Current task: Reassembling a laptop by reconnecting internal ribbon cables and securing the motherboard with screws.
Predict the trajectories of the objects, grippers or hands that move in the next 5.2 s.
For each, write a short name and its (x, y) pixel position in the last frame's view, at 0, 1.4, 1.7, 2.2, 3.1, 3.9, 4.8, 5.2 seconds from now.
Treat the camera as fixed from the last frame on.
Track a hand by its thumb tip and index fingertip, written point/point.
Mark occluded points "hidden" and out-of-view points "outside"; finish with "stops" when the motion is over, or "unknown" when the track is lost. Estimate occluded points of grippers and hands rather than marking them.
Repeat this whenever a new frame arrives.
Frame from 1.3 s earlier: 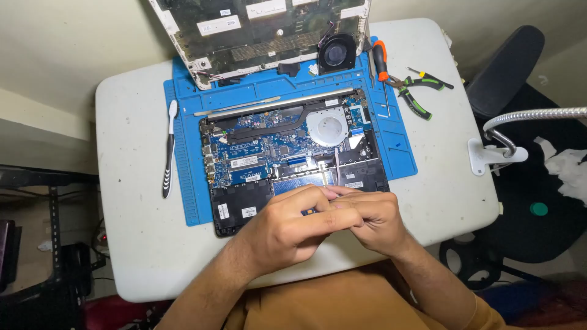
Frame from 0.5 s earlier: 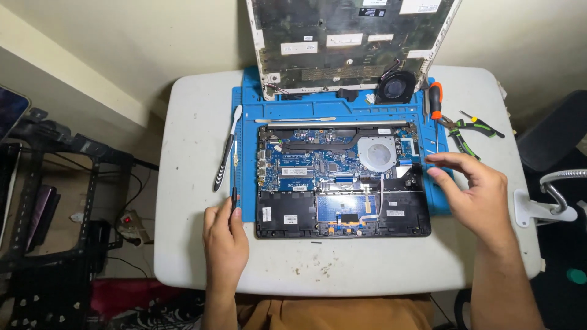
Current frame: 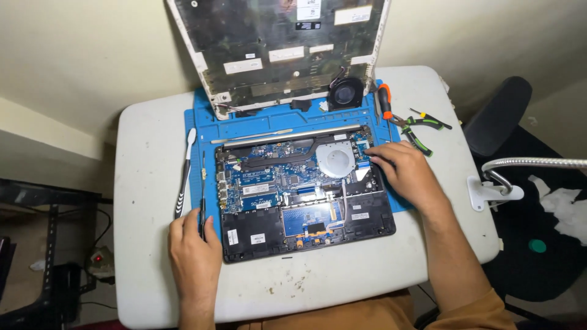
left hand: (209, 219)/(197, 209) (359, 175)/(366, 162) (362, 175)/(370, 164) (362, 169)/(366, 167) stops
right hand: (372, 159)/(367, 152) (370, 160)/(370, 155) (372, 154)/(371, 151) (375, 162)/(375, 160) (407, 146)/(408, 144) (372, 168)/(373, 164) stops

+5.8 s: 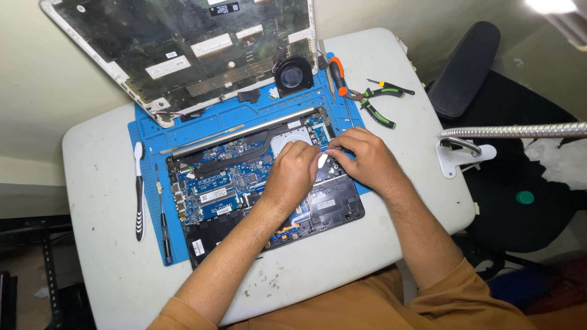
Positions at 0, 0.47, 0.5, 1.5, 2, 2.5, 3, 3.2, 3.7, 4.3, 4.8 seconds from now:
left hand: (319, 153)/(319, 153) (309, 153)/(306, 151) (307, 152)/(305, 150) (317, 148)/(316, 144) (317, 146)/(319, 144) (311, 153)/(315, 150) (317, 156)/(320, 154) (317, 155)/(319, 152) (318, 156)/(320, 155) (318, 153)/(318, 152) (317, 153)/(315, 152)
right hand: (328, 150)/(327, 147) (327, 152)/(328, 148) (327, 152)/(328, 148) (327, 152)/(335, 144) (328, 152)/(342, 145) (328, 152)/(342, 142) (326, 151)/(340, 141) (327, 149)/(336, 143) (327, 149)/(334, 146) (329, 148)/(340, 144) (330, 150)/(346, 139)

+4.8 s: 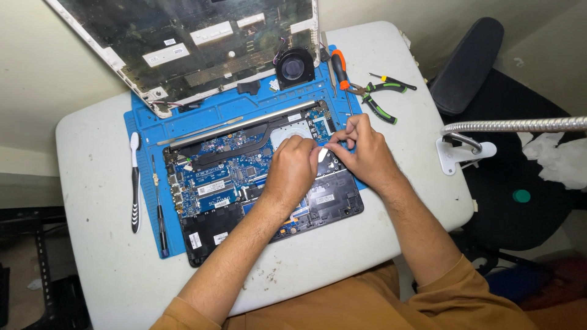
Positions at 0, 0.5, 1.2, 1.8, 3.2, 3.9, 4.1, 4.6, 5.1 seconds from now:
left hand: (317, 147)/(315, 147) (316, 151)/(316, 150) (315, 151)/(316, 148) (316, 151)/(318, 146) (318, 146)/(321, 145) (306, 156)/(310, 153) (304, 154)/(311, 151) (318, 142)/(319, 138) (309, 144)/(309, 140)
right hand: (331, 145)/(347, 133) (331, 145)/(348, 131) (330, 145)/(346, 135) (331, 146)/(345, 137) (327, 146)/(336, 140) (327, 148)/(337, 141) (327, 146)/(336, 142) (328, 148)/(339, 145) (329, 146)/(343, 142)

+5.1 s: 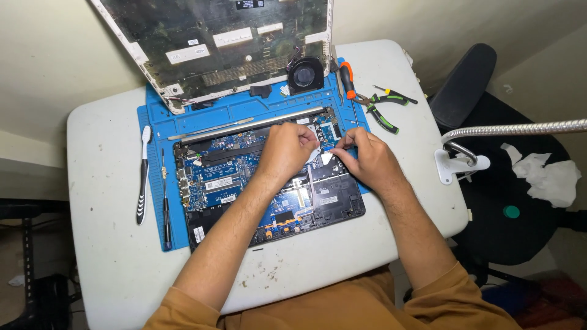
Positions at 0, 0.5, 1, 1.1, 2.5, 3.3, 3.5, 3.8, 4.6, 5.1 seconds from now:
left hand: (315, 146)/(316, 143) (323, 155)/(326, 150) (325, 151)/(327, 153) (325, 151)/(328, 153) (325, 150)/(324, 149) (327, 151)/(324, 149) (327, 151)/(323, 149) (325, 150)/(322, 148) (242, 223)/(237, 223) (242, 225)/(237, 225)

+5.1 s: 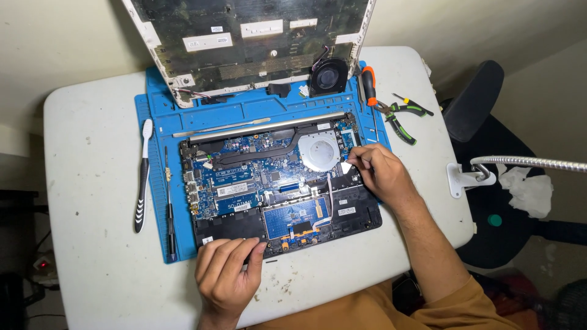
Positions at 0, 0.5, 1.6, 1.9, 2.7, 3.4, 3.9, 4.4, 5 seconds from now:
left hand: (263, 242)/(257, 242) (268, 242)/(260, 240) (266, 239)/(260, 240) (266, 239)/(261, 242) (346, 163)/(348, 161) (346, 158)/(347, 160) (343, 160)/(342, 157) stops
right hand: (358, 159)/(370, 169) (357, 160)/(369, 169) (348, 163)/(360, 151) (348, 162)/(361, 150) (356, 158)/(368, 149) (355, 157)/(365, 150) (356, 158)/(368, 152) (355, 161)/(372, 153) (355, 163)/(377, 153)

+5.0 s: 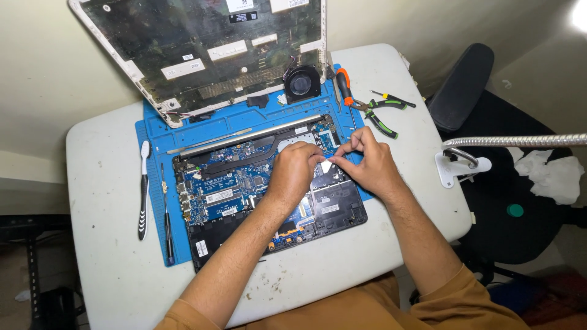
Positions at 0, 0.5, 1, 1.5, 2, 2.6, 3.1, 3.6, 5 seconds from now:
left hand: (324, 156)/(322, 156) (323, 157)/(321, 157) (320, 158)/(321, 156) (320, 159)/(327, 157) (320, 161)/(325, 162) (273, 200)/(277, 193) (271, 213)/(271, 202) (242, 220)/(237, 214) (197, 261)/(201, 250)
right hand: (333, 160)/(352, 148) (333, 158)/(351, 148) (333, 157)/(350, 147) (331, 157)/(346, 150) (333, 157)/(342, 154) (342, 161)/(335, 164) (351, 161)/(334, 160) (348, 162)/(330, 164) (290, 92)/(274, 85)

